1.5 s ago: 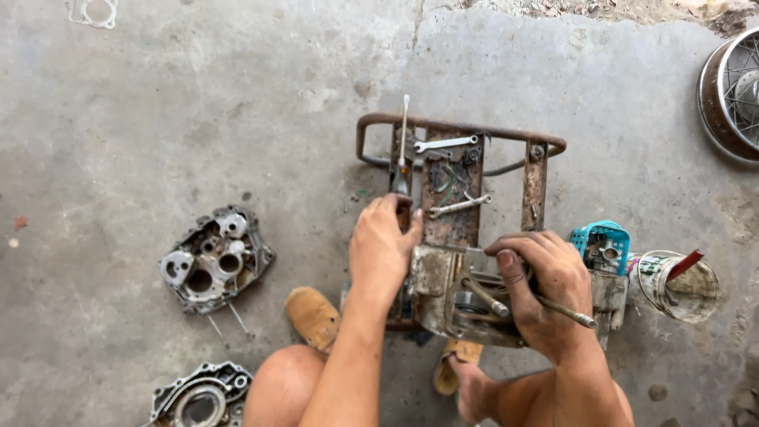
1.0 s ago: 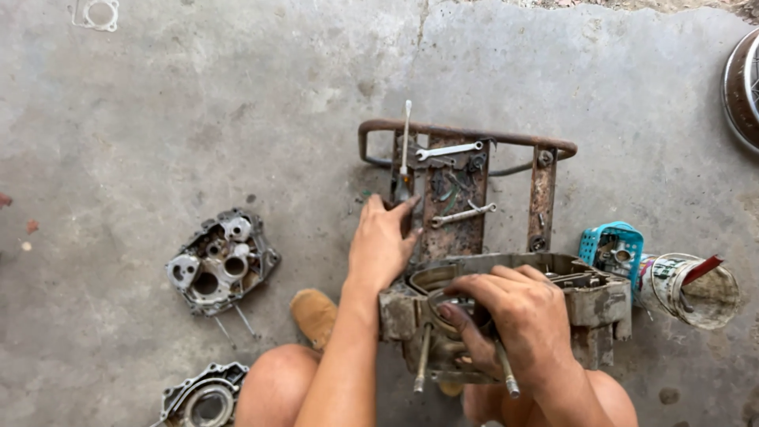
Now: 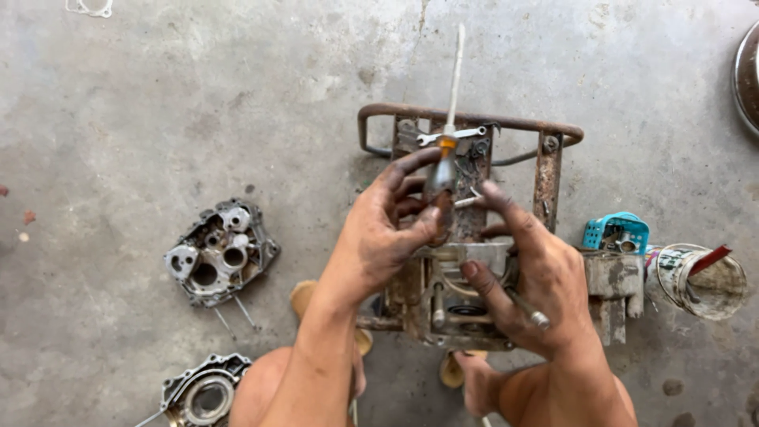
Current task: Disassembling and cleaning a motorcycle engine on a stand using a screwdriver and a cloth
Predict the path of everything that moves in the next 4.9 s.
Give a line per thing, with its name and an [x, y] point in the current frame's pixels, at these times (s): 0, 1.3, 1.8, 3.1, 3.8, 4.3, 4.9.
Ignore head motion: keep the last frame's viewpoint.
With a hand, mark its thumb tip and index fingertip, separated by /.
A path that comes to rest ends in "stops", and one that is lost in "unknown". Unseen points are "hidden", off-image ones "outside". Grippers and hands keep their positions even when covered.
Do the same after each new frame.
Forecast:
orange-handled flat screwdriver: [448, 140] [565, 195] [696, 323] [666, 205] [668, 225] [664, 210] [649, 212]
grimy engine crankcase with long studs: [510, 291] [489, 284] [497, 262] [493, 259] [495, 256] stops
left hand: [436, 223]/[438, 155] [523, 322]/[496, 239] [495, 303]/[508, 218] [517, 311]/[507, 208] [517, 305]/[508, 210] [515, 303]/[511, 211] [524, 301]/[516, 207]
right hand: [467, 264]/[491, 185] [511, 272]/[581, 186] outside/[723, 306] [682, 231]/[675, 205] [739, 270]/[636, 259] [717, 247]/[632, 240] [691, 256]/[609, 251]

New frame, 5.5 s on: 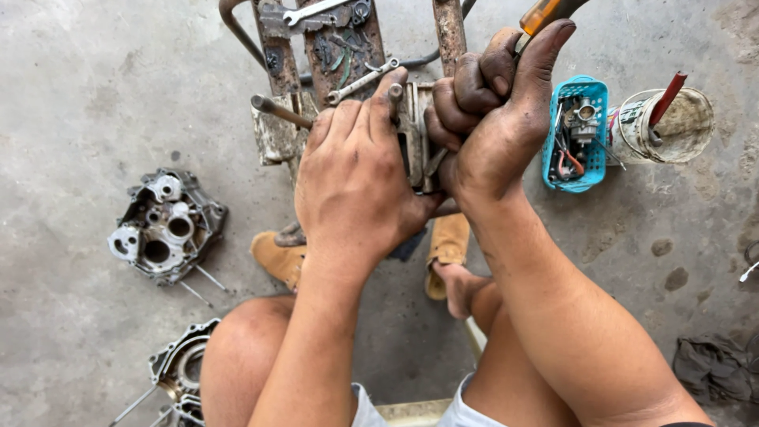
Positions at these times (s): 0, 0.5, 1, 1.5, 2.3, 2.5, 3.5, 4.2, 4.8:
orange-handled flat screwdriver: [529, 28] [561, 57] [562, 30] [538, 86] [530, 51] [549, 46] [559, 51] [538, 71] [550, 67]
left hand: [433, 180]/[387, 69] [427, 188]/[391, 71] [450, 196]/[392, 75] [437, 190]/[394, 70] [440, 184]/[385, 69] [454, 190]/[389, 67] [453, 193]/[388, 74] [436, 190]/[381, 80] [431, 190]/[378, 81]
right hand: [579, 40]/[511, 95] [638, 53]/[541, 115] [622, 39]/[538, 94] [592, 87]/[516, 143] [586, 51]/[513, 117] [614, 43]/[531, 110] [600, 76]/[524, 113] [581, 103]/[515, 131] [590, 105]/[520, 130]

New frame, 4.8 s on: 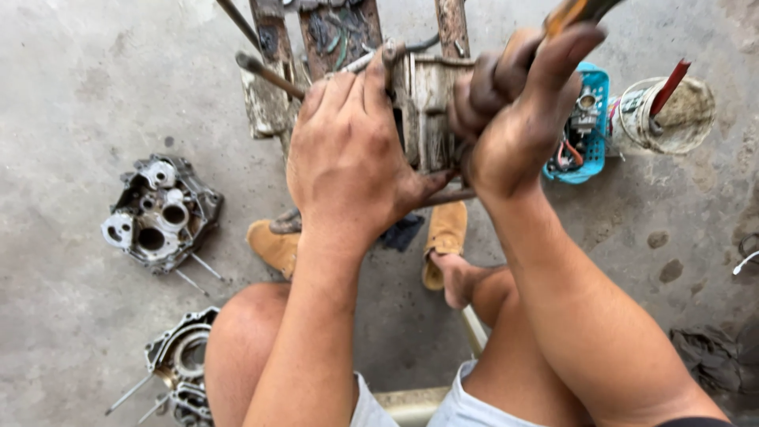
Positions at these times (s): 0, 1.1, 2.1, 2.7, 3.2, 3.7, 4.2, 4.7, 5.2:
orange-handled flat screwdriver: [555, 24] [578, 61] [562, 20] [633, 23] [624, 29] [611, 23] [588, 41] [594, 30] [590, 30]
left hand: [430, 167]/[379, 51] [431, 155]/[380, 51] [432, 165]/[380, 43] [453, 174]/[387, 47] [467, 163]/[362, 52] [460, 156]/[374, 61] [443, 162]/[379, 58] [444, 162]/[379, 72] [444, 162]/[389, 47]
right hand: [597, 56]/[523, 95] [642, 68]/[546, 123] [622, 28]/[533, 91] [686, 42]/[568, 79] [599, 41]/[560, 48] [697, 21]/[565, 86] [654, 71]/[532, 95] [662, 50]/[542, 86] [647, 37]/[539, 94]

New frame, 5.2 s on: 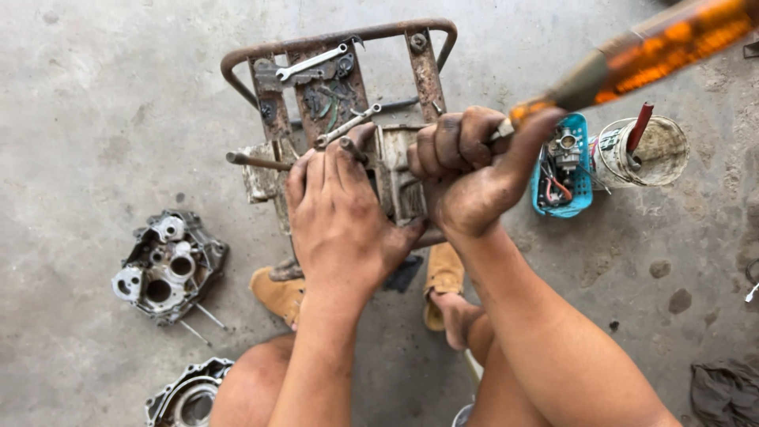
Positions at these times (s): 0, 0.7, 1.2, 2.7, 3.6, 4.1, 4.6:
orange-handled flat screwdriver: [517, 119] [510, 117] [522, 127] [553, 125] [570, 154] [553, 146] [547, 125]
left hand: [420, 218]/[360, 127] [443, 204]/[364, 128] [436, 204]/[375, 128] [430, 225]/[357, 124] [436, 219]/[359, 130] [435, 217]/[358, 150] [431, 216]/[352, 143]
right hand: [558, 128]/[487, 166] [464, 149]/[468, 149] [439, 167]/[450, 166] [465, 155]/[484, 159] [475, 156]/[497, 166] [454, 157]/[477, 163] [453, 156]/[471, 154]

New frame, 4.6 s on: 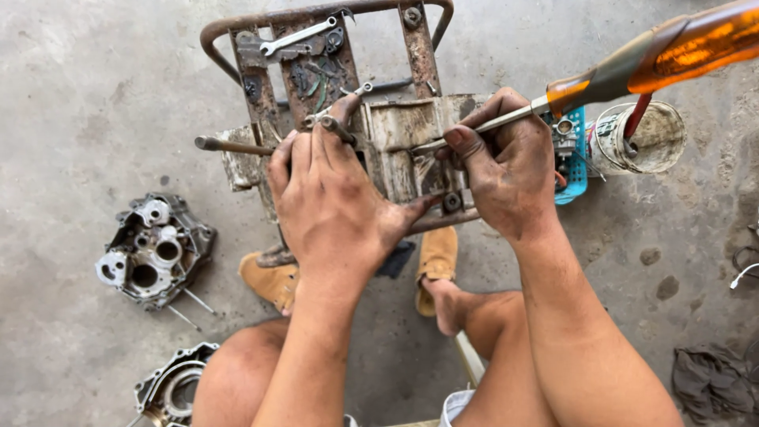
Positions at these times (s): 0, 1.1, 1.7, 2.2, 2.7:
orange-handled flat screwdriver: [553, 101] [541, 116] [548, 113] [542, 112] [543, 100]
left hand: [425, 200]/[340, 120] [425, 202]/[345, 104] [444, 203]/[345, 107] [428, 200]/[346, 104] [427, 199]/[337, 122]
right hand: [449, 135]/[469, 133] [447, 167]/[466, 156] [444, 155]/[463, 145] [448, 168]/[469, 155] [452, 158]/[471, 154]

